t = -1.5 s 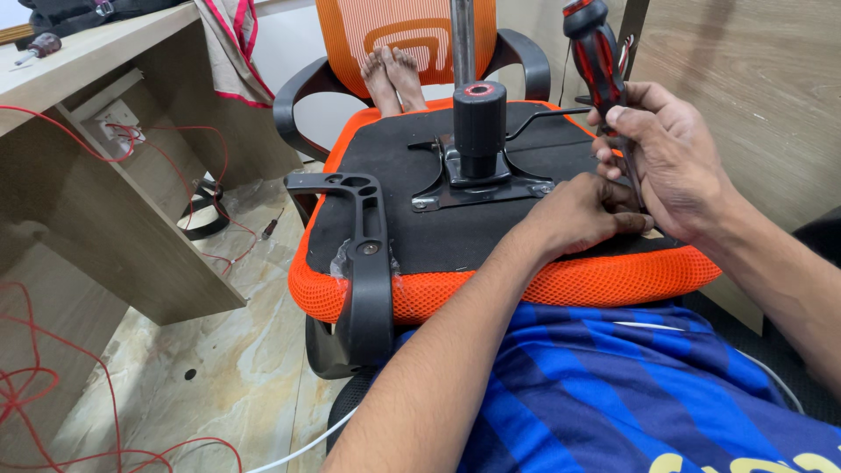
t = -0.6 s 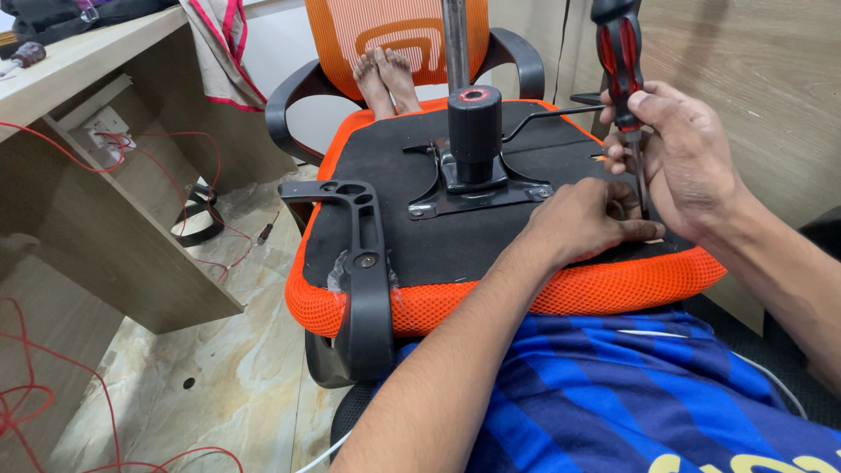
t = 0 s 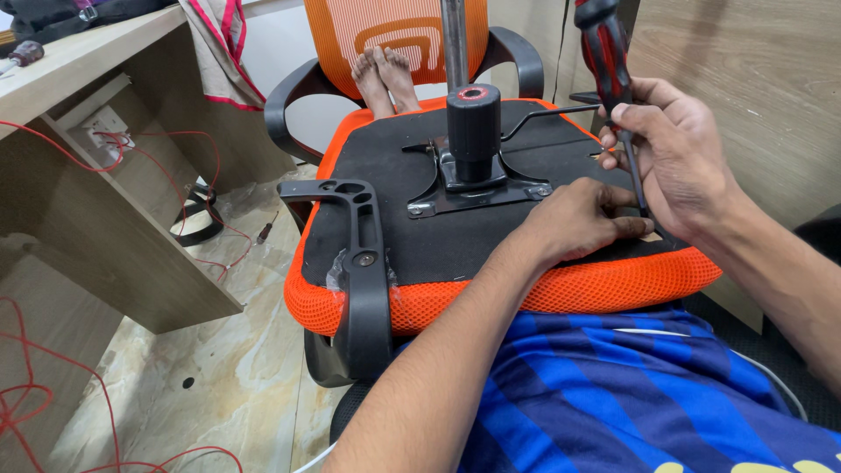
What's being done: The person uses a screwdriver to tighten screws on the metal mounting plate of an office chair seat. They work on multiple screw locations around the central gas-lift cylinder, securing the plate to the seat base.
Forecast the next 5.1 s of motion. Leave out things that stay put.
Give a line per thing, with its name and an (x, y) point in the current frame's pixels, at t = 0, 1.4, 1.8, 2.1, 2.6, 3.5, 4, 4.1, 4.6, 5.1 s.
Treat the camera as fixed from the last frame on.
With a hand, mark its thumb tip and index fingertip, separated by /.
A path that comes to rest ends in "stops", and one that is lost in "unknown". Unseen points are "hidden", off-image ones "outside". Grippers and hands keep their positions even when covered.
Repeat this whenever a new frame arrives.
red and black screwdriver: (615, 95) (672, 93) (652, 146) (654, 189) (654, 188) (644, 173) (615, 183) (618, 182) (576, 176) (572, 165)
left hand: (649, 232)/(642, 223) (659, 229)/(629, 229) (672, 226)/(633, 226) (633, 237)/(612, 238) (623, 238)/(605, 237) (626, 236)/(610, 228) (609, 227)/(605, 214) (596, 225)/(605, 212) (543, 175)/(560, 166) (545, 162)/(564, 163)
right hand: (618, 108)/(609, 82) (690, 70)/(653, 64) (628, 166)/(629, 174) (634, 216)/(665, 226) (647, 233)/(642, 221) (645, 217)/(627, 190) (613, 215)/(611, 207) (612, 215)/(610, 209) (556, 210)/(558, 205) (557, 209)/(568, 198)

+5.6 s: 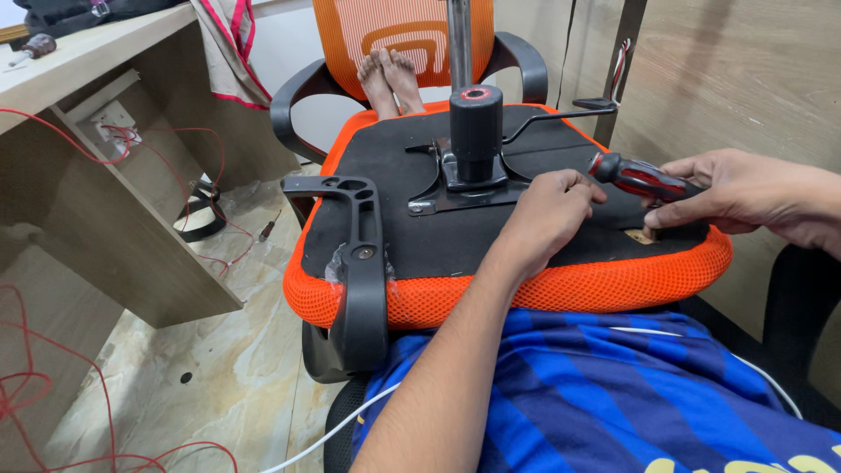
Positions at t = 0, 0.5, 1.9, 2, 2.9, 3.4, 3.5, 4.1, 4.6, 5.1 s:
left hand: (589, 187)/(604, 199) (597, 190)/(605, 200) (656, 236)/(630, 217) (652, 237)/(627, 224) (647, 239)/(628, 208) (652, 237)/(627, 218) (643, 234)/(630, 217) (651, 239)/(624, 210) (653, 245)/(624, 222) (650, 241)/(629, 219)
right hand: (651, 222)/(640, 198) (637, 222)/(637, 200) (630, 204)/(663, 227) (630, 204)/(661, 225) (628, 208)/(641, 209) (636, 216)/(656, 212) (630, 212)/(644, 212) (627, 212)/(640, 211) (630, 216)/(652, 215) (632, 215)/(659, 214)

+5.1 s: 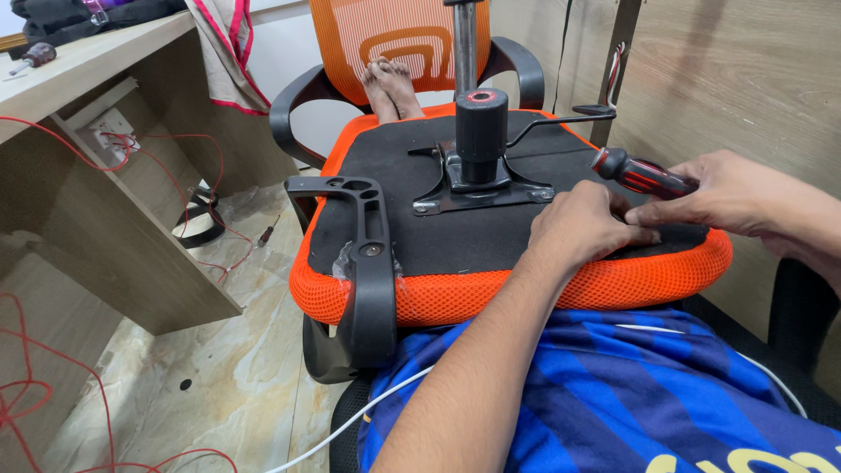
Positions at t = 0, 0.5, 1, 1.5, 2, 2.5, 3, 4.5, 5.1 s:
left hand: (653, 244)/(632, 223) (647, 239)/(632, 222) (629, 235)/(629, 218) (631, 237)/(631, 216) (637, 237)/(632, 217) (649, 245)/(632, 215) (646, 240)/(624, 224) (621, 231)/(626, 219) (646, 241)/(628, 215)
right hand: (634, 219)/(661, 218) (639, 216)/(655, 216) (635, 222)/(658, 219) (639, 218)/(649, 214) (629, 220)/(643, 216) (629, 220)/(646, 218) (637, 223)/(660, 219) (629, 219)/(644, 218) (626, 214)/(646, 221)

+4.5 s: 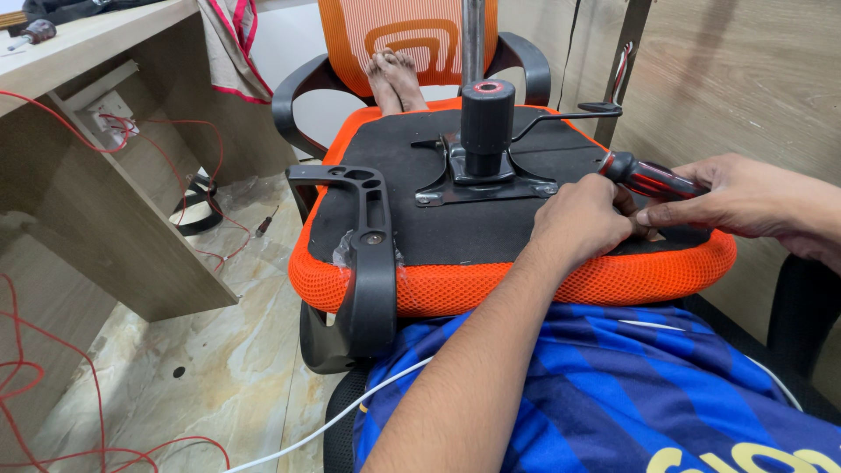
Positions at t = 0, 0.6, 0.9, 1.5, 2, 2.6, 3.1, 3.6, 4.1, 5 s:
left hand: (628, 230)/(633, 219) (653, 241)/(635, 214) (649, 237)/(637, 214) (643, 235)/(634, 214) (636, 232)/(636, 217) (653, 241)/(637, 218) (662, 244)/(631, 215) (652, 241)/(636, 217) (656, 240)/(637, 226) (638, 234)/(637, 219)

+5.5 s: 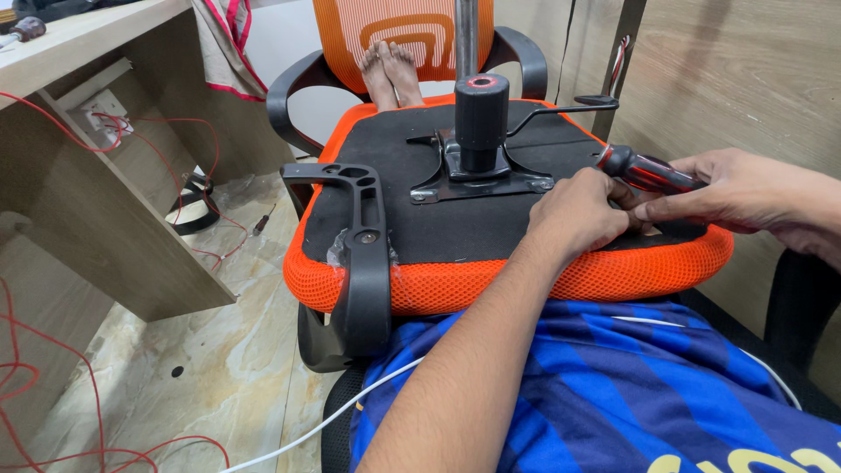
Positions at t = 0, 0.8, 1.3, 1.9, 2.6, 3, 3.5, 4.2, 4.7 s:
red and black screwdriver: (664, 179) (662, 177) (745, 98) (710, 101) (702, 100) (688, 96) (663, 93) (657, 93) (686, 93)
left hand: (631, 229)/(636, 208) (653, 238)/(630, 217) (647, 235)/(633, 219) (651, 234)/(632, 219) (650, 233)/(634, 218) (670, 209)/(644, 208) (664, 199)/(657, 198) (656, 202)/(651, 201) (668, 210)/(650, 200)
right hand: (638, 212)/(649, 208) (639, 212)/(667, 212) (749, 67)/(726, 70) (726, 47)/(717, 44) (712, 47)/(708, 40) (719, 56)/(679, 46) (640, 91)/(640, 57) (640, 90)/(623, 72) (663, 95)/(654, 81)

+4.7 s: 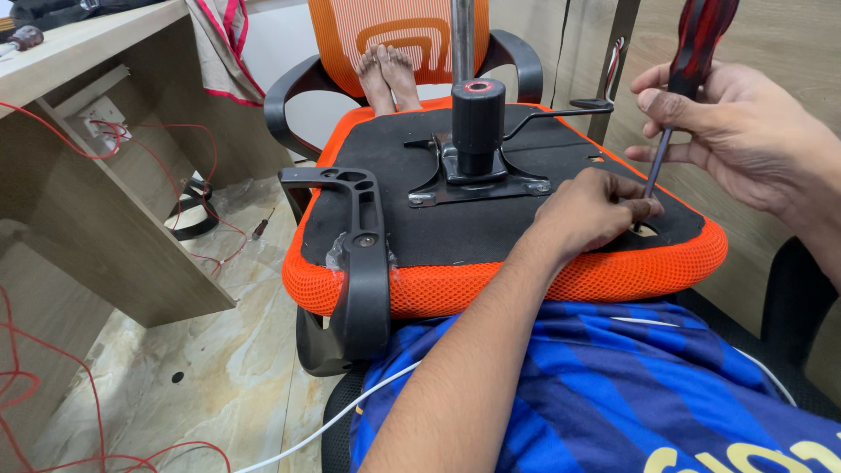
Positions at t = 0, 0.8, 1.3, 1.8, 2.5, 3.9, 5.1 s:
red and black screwdriver: (679, 96) (661, 101) (664, 104) (669, 103) (681, 99) (681, 105) (678, 110)
right hand: (656, 98)/(648, 84) (687, 102)/(655, 89) (683, 100)/(650, 93) (687, 95)/(655, 86) (677, 104)/(675, 87) (692, 95)/(671, 86) (681, 100)/(685, 86)

